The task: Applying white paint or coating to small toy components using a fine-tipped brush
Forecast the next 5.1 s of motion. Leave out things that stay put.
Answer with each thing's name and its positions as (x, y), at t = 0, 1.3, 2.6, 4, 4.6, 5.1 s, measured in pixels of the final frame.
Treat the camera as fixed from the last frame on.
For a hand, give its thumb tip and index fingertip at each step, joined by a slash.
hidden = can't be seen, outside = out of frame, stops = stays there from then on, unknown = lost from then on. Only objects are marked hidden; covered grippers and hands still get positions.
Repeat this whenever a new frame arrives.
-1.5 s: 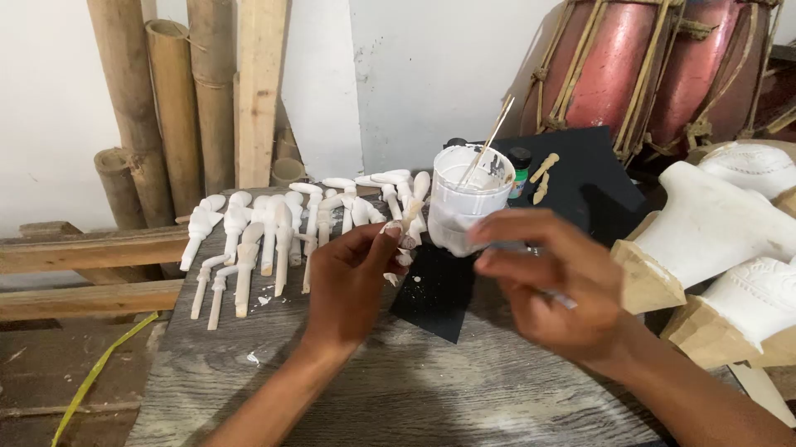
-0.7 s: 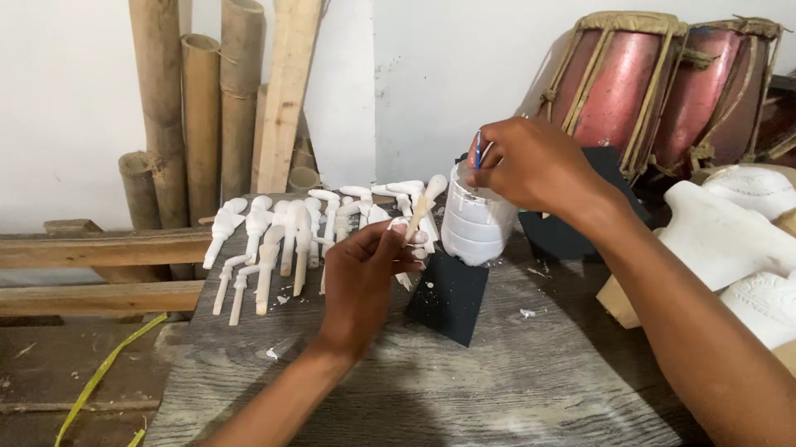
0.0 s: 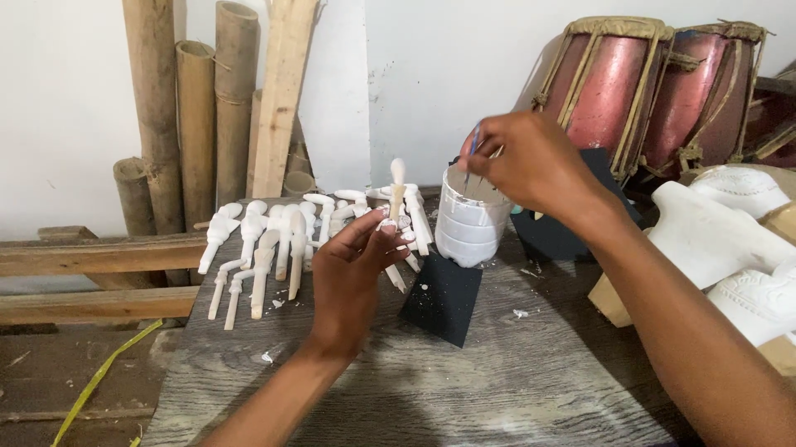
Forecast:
blue fine-tipped paintbrush: (471, 159) (521, 174) (549, 162) (492, 239) (515, 220) hidden
small carved wooden toy limb: (397, 195) (422, 213) (422, 215) (421, 213) (419, 211) (414, 207)
left hand: (387, 230)/(388, 217) (411, 241)/(417, 231) (412, 243)/(420, 238) (408, 239)/(418, 238) (407, 237)/(415, 234) (401, 233)/(404, 223)
right hand: (468, 170)/(469, 162) (510, 176)/(500, 187) (583, 153)/(558, 157) (517, 259)/(497, 244) (533, 240)/(515, 228) (468, 168)/(479, 194)

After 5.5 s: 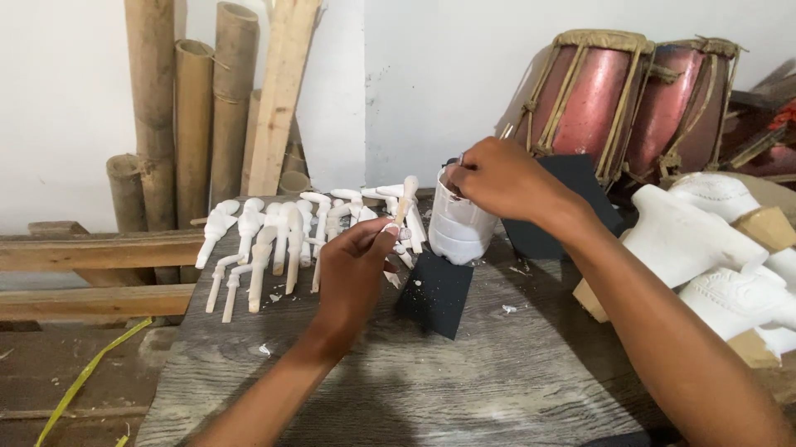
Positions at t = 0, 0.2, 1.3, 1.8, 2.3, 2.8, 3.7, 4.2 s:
blue fine-tipped paintbrush: hidden hidden (513, 215) (496, 237) (480, 254) stops
small carved wooden toy limb: (404, 205) (404, 205) (417, 215) stops
left hand: (394, 231)/(393, 219) (392, 232)/(393, 220) (403, 240)/(408, 235) (406, 238)/(413, 234) (404, 238)/(408, 230) stops
right hand: (453, 177)/(469, 199) (461, 185)/(482, 205) (549, 214)/(524, 214) (526, 255)/(505, 244) (505, 278)/(484, 264) stops

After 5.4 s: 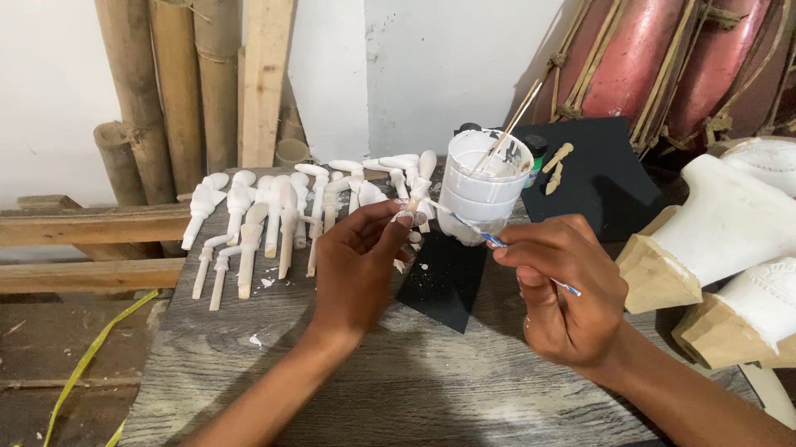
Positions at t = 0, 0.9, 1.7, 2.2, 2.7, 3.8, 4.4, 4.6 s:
right hand: (530, 274)/(506, 256) (528, 278)/(507, 264) (538, 279)/(513, 261) (539, 280)/(516, 265) (528, 291)/(503, 268) (526, 283)/(505, 261) (532, 287)/(506, 264) (541, 276)/(516, 254)

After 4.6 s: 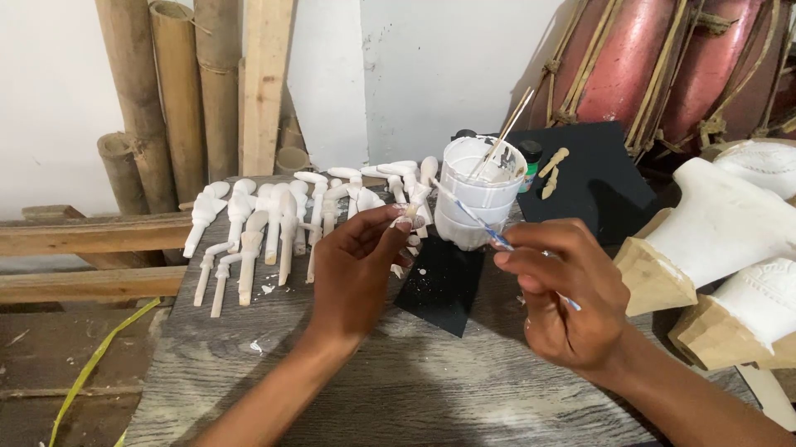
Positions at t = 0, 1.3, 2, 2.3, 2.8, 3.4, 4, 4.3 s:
blue fine-tipped paintbrush: (501, 241) (487, 266) (492, 254) (500, 251) (491, 246) (496, 245) (493, 255) (483, 260)
left hand: (405, 226)/(408, 213) (413, 229)/(400, 238) (411, 231)/(396, 226) (409, 232)/(398, 232) stops
right hand: (532, 280)/(508, 258) (520, 297)/(494, 277) (518, 293)/(494, 272) (525, 283)/(503, 263) (518, 279)/(500, 262) (521, 280)/(504, 261) (520, 282)/(503, 268) (515, 284)/(495, 272)

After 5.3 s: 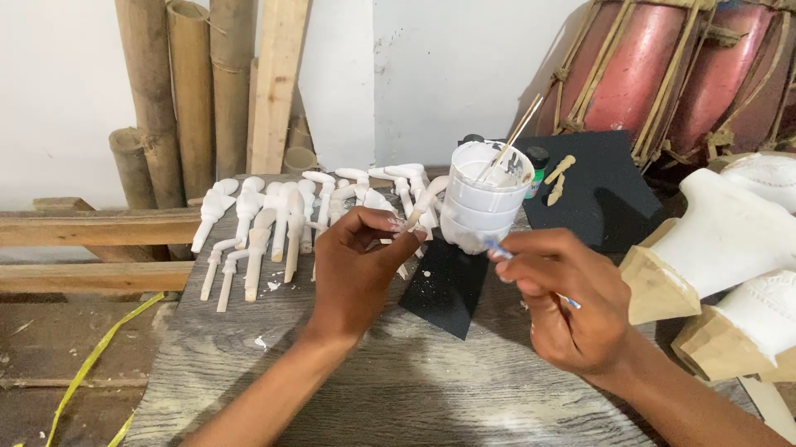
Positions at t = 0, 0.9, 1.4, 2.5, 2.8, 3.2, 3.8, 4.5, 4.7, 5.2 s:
blue fine-tipped paintbrush: (502, 252) (499, 260) (499, 264) (489, 264) (489, 263) (489, 262) (490, 268) (514, 247) (512, 251) (504, 260)
left hand: (420, 231)/(394, 235) (419, 235)/(398, 239) (417, 236)/(396, 241) (417, 225)/(394, 238) (414, 224)/(391, 236) (404, 217)/(393, 233) stops
right hand: (530, 281)/(510, 269) (532, 290)/(508, 277) (531, 294)/(509, 279) (514, 296)/(494, 278) (515, 295)/(496, 280) (519, 296)/(496, 280) (521, 301)/(497, 283) (544, 284)/(524, 267) (545, 280)/(520, 266) (536, 286)/(506, 273)

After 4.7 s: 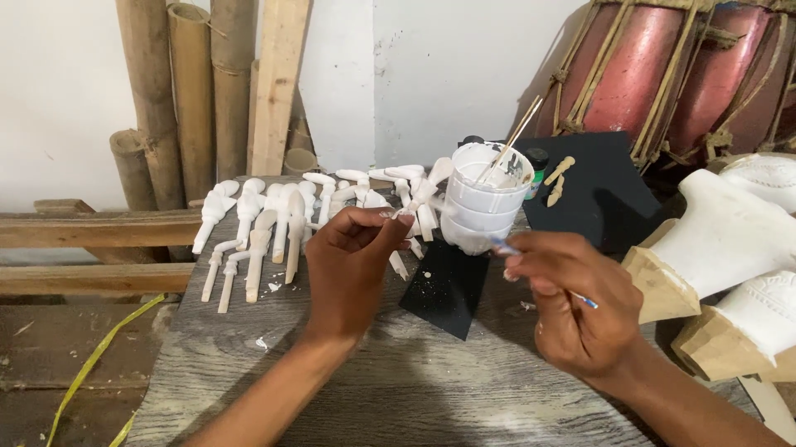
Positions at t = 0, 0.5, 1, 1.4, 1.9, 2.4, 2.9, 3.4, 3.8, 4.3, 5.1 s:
blue fine-tipped paintbrush: (512, 252) (504, 261) (528, 230) (515, 246) (530, 242) (543, 226) (536, 229) (547, 221) (543, 222) (526, 239) (542, 219)
left hand: (404, 219)/(394, 230) (407, 221)/(392, 229) (407, 221)/(396, 229) (408, 222)/(398, 230) (411, 225)/(399, 230) (409, 224)/(398, 230) (407, 223)/(397, 228) (410, 224)/(398, 233) stops
right hand: (545, 281)/(520, 267) (536, 287)/(506, 274) (560, 266)/(535, 249) (545, 277)/(521, 259) (579, 265)/(543, 250) (593, 251)/(558, 241) (587, 255)/(549, 246) (587, 256)/(558, 242) (576, 257)/(549, 243) (562, 264)/(534, 254) (583, 245)/(546, 241)

